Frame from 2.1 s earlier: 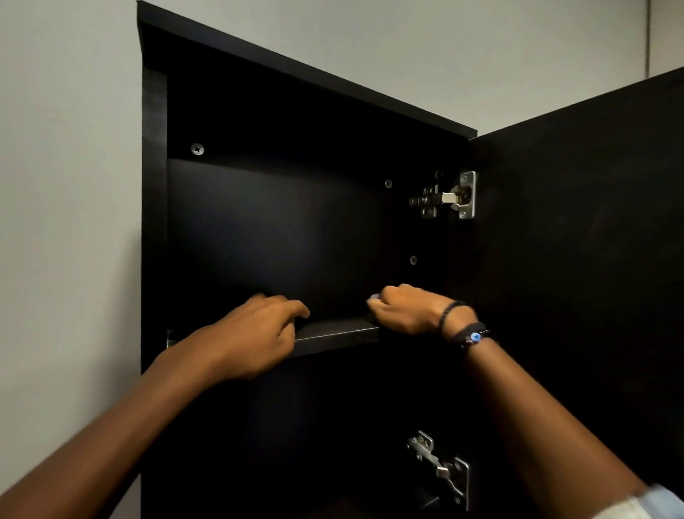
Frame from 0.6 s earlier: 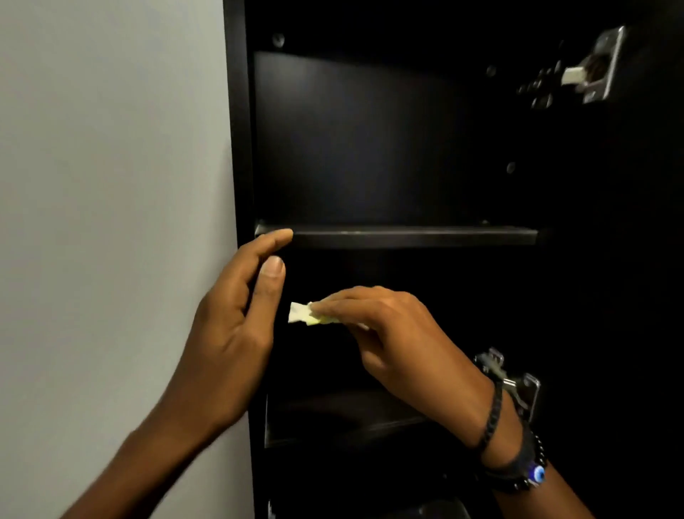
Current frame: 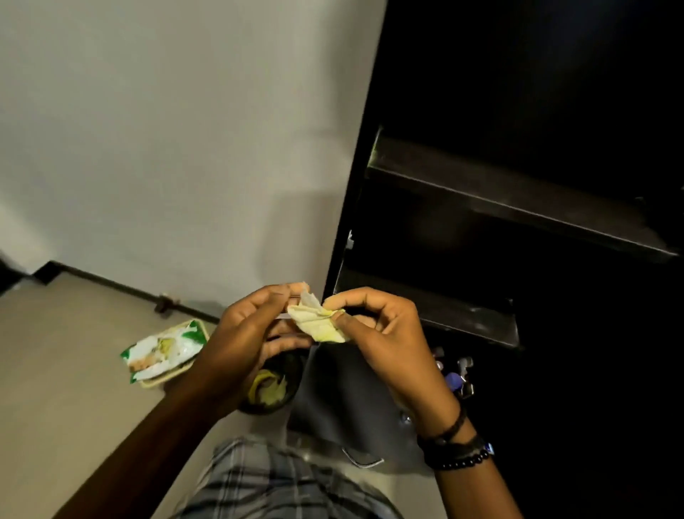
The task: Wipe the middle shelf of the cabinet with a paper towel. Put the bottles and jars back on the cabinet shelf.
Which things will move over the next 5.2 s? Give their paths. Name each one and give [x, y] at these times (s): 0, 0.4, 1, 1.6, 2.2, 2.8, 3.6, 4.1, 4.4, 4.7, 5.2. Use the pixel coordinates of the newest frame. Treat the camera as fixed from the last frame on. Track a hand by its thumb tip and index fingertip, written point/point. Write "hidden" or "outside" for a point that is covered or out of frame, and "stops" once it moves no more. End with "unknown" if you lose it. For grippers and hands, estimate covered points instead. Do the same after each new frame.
crumpled paper towel: [317, 320] [293, 360] [286, 365] [267, 392] [267, 392] [267, 392] [267, 392] hidden hidden hidden hidden
white spray bottle: hidden [421, 374] [421, 374] [421, 374] [421, 374] [431, 377] [423, 330] [555, 68] hidden hidden outside
blue lotion bottle: [453, 381] [453, 381] [453, 381] [453, 381] [453, 381] [444, 383] [459, 330] [659, 75] hidden hidden outside
left hand: [285, 290]/[309, 288] [258, 347]/[261, 334] [198, 340]/[202, 329] [220, 349]/[226, 346] [370, 374]/[369, 367] [438, 375]/[439, 370] [449, 318]/[449, 288] outside unknown
right hand: [338, 317]/[325, 308] [279, 337]/[274, 327] [253, 348]/[252, 340] [259, 370]/[276, 353] [409, 385]/[421, 377] [448, 392]/[454, 373] [465, 324]/[485, 309] outside unknown

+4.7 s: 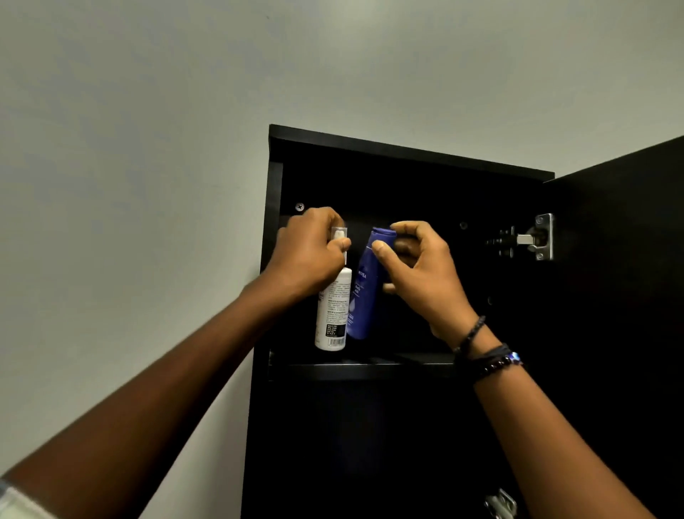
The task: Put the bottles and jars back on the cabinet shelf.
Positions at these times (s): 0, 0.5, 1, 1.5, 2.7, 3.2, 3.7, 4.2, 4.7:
white spray bottle: [335, 296] [322, 310] [311, 283] [309, 291] hidden hidden hidden hidden hidden
blue lotion bottle: [369, 284] [339, 302] [332, 302] [334, 302] hidden hidden hidden hidden hidden
left hand: [350, 238]/[345, 230] [328, 295]/[320, 254] [320, 332]/[313, 274] [323, 328]/[315, 278] outside outside outside outside outside
right hand: [375, 247]/[388, 230] [345, 295]/[359, 270] [333, 319]/[342, 297] [339, 315]/[353, 297] outside outside outside outside outside

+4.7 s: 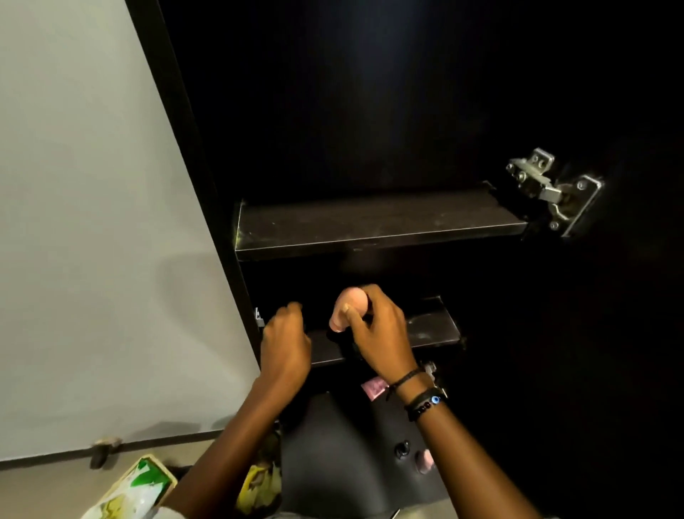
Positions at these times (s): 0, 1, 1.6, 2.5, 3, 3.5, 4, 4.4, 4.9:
tiny white-capped bottle: [327, 354] [293, 307] stops
peach oval bottle: [348, 308] [324, 301] stops
small dark jar with blue label: [402, 450] [402, 450] [402, 450] [395, 443] [382, 428] [323, 302] [309, 236] [301, 194] [290, 192]
pink roll-on bottle: [424, 460] [424, 460] [424, 460] [426, 459] [406, 429] [357, 275] [323, 173] [315, 171] [307, 168]
left hand: [296, 328]/[300, 311] [301, 364]/[296, 313] [384, 439]/[387, 410] [395, 442]/[400, 438] [377, 433]/[380, 422] [316, 290]/[317, 255] [293, 164]/[296, 140] [288, 183]/[276, 144] [313, 191]/[282, 149]
right hand: [348, 310]/[353, 301] [318, 315]/[330, 302] [447, 432]/[447, 407] [426, 459]/[422, 446] [401, 426]/[403, 419] [361, 276]/[379, 245] [323, 155]/[328, 134] [310, 188]/[320, 158] [329, 198]/[345, 163]

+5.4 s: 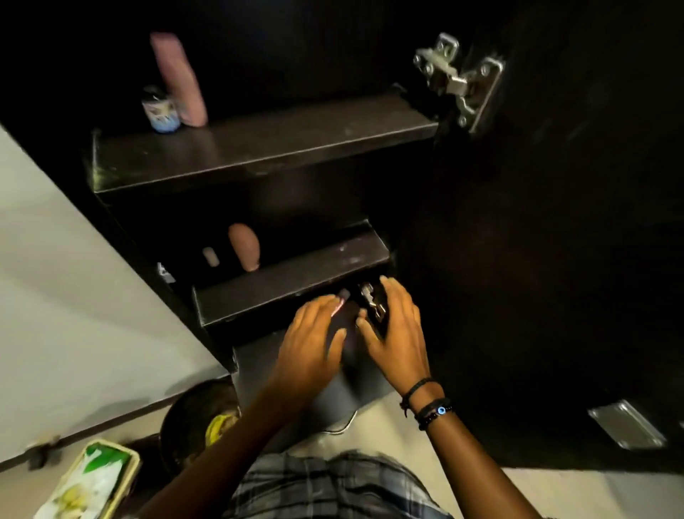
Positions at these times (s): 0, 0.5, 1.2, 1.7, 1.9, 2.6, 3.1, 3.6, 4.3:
orange lip balm stick: hidden hidden hidden [324, 310] [288, 281] [231, 84] [230, 90] [235, 89] [228, 92]
dark bottle with grey cap: hidden [387, 355] [383, 358] [361, 306] [325, 266] [271, 79] [260, 84] [264, 82] [265, 78]
left hand: [344, 328]/[337, 298] [366, 328]/[361, 317] [365, 321]/[366, 310] [318, 308]/[314, 293] [282, 280]/[270, 254] [230, 68]/outside [238, 111]/[208, 43] [248, 121]/[206, 51] [246, 115]/[221, 62]
right hand: [360, 321]/[382, 279] [388, 361]/[389, 336] [388, 358]/[384, 341] [354, 317]/[368, 286] [317, 279]/[336, 245] [262, 71]/[275, 13] [267, 117]/[275, 56] [263, 110]/[271, 67] [261, 108]/[266, 69]

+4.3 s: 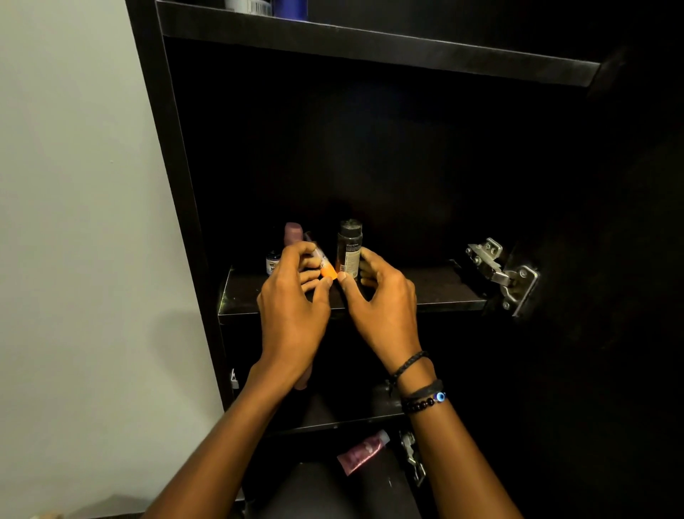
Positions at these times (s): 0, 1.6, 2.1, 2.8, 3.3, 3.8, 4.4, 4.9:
pink tube with white cap: [362, 453] [362, 453] [361, 464] [359, 485] [354, 395] [344, 381] stops
black cabinet door: [604, 300] [604, 300] [604, 300] [604, 300] [604, 300] [604, 300] [604, 300] outside
left hand: [330, 277]/[323, 246] [339, 443]/[339, 406] [313, 476]/[315, 432] [300, 488]/[301, 440] [280, 442]/[293, 409] [280, 433]/[290, 400] outside/[340, 483] outside
right hand: [341, 273]/[351, 247] [361, 488]/[365, 479] unknown

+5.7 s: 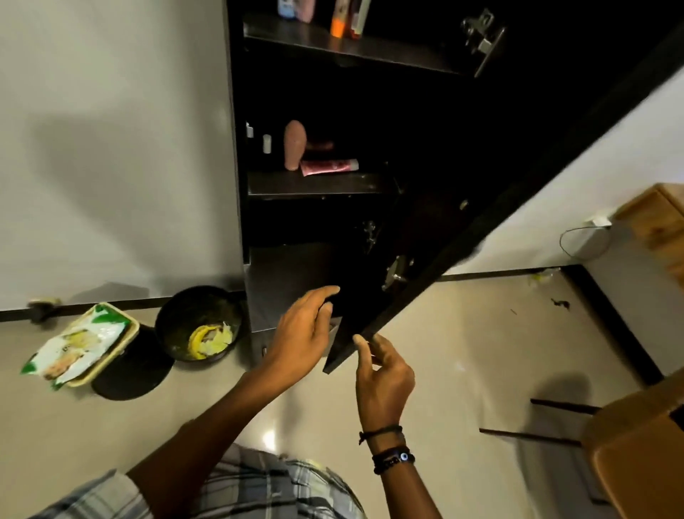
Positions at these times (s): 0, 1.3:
black cabinet door: [492, 161] outside
left hand: [330, 303]/[338, 285] [199, 170]/[209, 145]
right hand: [358, 339]/[363, 335] [235, 224]/[242, 216]

